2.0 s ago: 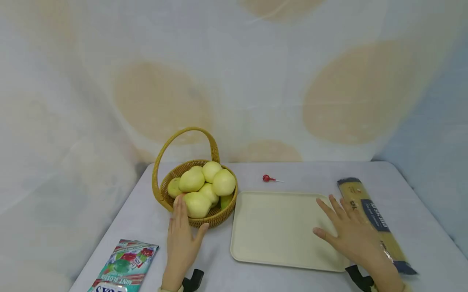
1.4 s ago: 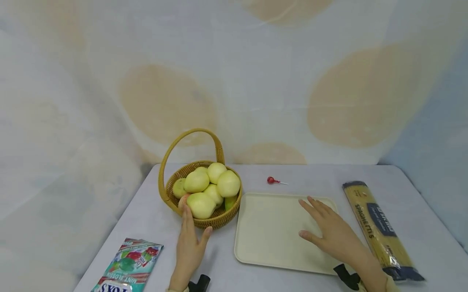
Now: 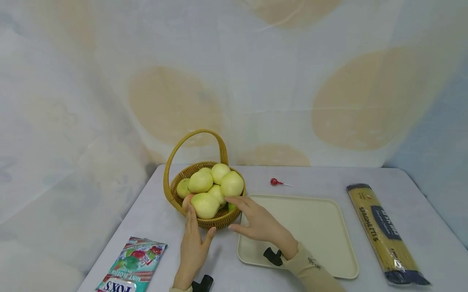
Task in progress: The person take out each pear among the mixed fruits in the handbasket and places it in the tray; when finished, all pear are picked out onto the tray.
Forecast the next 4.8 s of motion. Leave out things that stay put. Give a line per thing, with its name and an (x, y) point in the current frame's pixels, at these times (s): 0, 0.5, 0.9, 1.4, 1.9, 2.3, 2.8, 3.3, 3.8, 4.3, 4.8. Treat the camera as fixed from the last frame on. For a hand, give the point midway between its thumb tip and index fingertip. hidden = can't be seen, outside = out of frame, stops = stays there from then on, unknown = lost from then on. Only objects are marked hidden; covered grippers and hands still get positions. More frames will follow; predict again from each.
yellow-green pear: (205, 205) (205, 205) (205, 205) (207, 205) (204, 205) (209, 202) (227, 195) (258, 187) (260, 189) (256, 192) (256, 197)
right hand: (229, 213) (220, 208) (213, 206) (208, 204) (199, 205) (204, 201) (222, 192) (254, 183) (256, 187) (252, 189) (251, 191)

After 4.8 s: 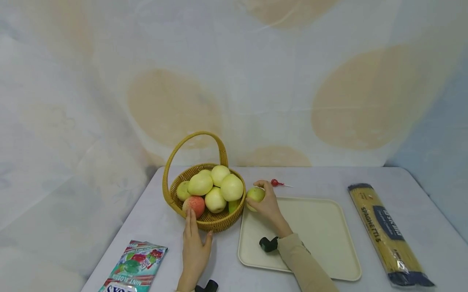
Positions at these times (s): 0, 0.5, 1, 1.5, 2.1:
right hand: (252, 193) (251, 188) (246, 179) (235, 180) (225, 180)

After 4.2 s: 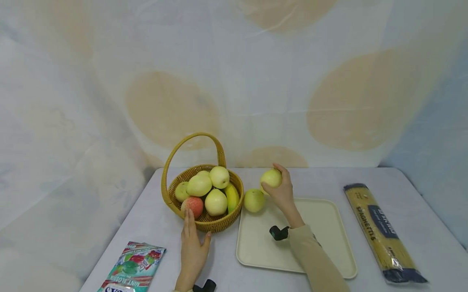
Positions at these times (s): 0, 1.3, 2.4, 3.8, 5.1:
yellow-green pear: (271, 180) (277, 200) stops
right hand: (269, 174) (277, 184) (275, 172) (229, 183) (216, 188)

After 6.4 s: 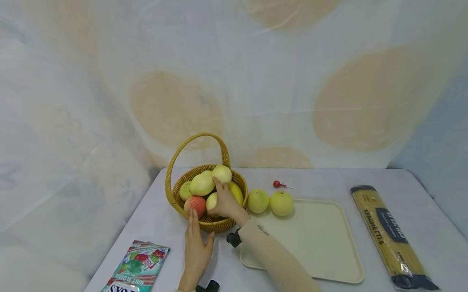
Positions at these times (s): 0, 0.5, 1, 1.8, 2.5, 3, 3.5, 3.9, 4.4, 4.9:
yellow-green pear: (216, 204) (213, 194) (219, 189) (258, 176) (296, 177) (310, 187) (311, 193) (310, 198) (307, 204) (307, 204)
right hand: (211, 194) (210, 191) (218, 185) (256, 173) (296, 173) (308, 183) (310, 186) (309, 187) (316, 183) (318, 180)

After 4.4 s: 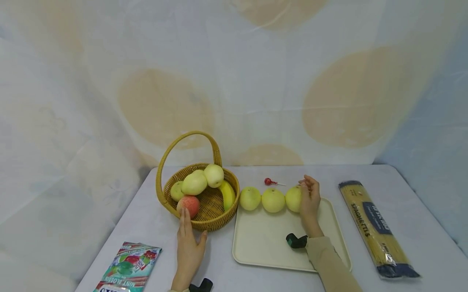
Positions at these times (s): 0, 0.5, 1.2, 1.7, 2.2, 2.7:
right hand: (306, 180) (308, 177) (290, 165) (253, 167) (231, 169) (221, 168)

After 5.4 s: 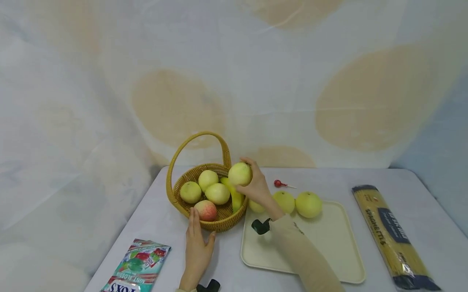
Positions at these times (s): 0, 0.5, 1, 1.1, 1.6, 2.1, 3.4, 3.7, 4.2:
yellow-green pear: (240, 174) (269, 170) (297, 171) (303, 172) (331, 181) (337, 198) (336, 205) stops
right hand: (241, 173) (269, 167) (300, 167) (305, 168) (333, 177) (339, 190) (321, 182) (308, 175) (270, 165)

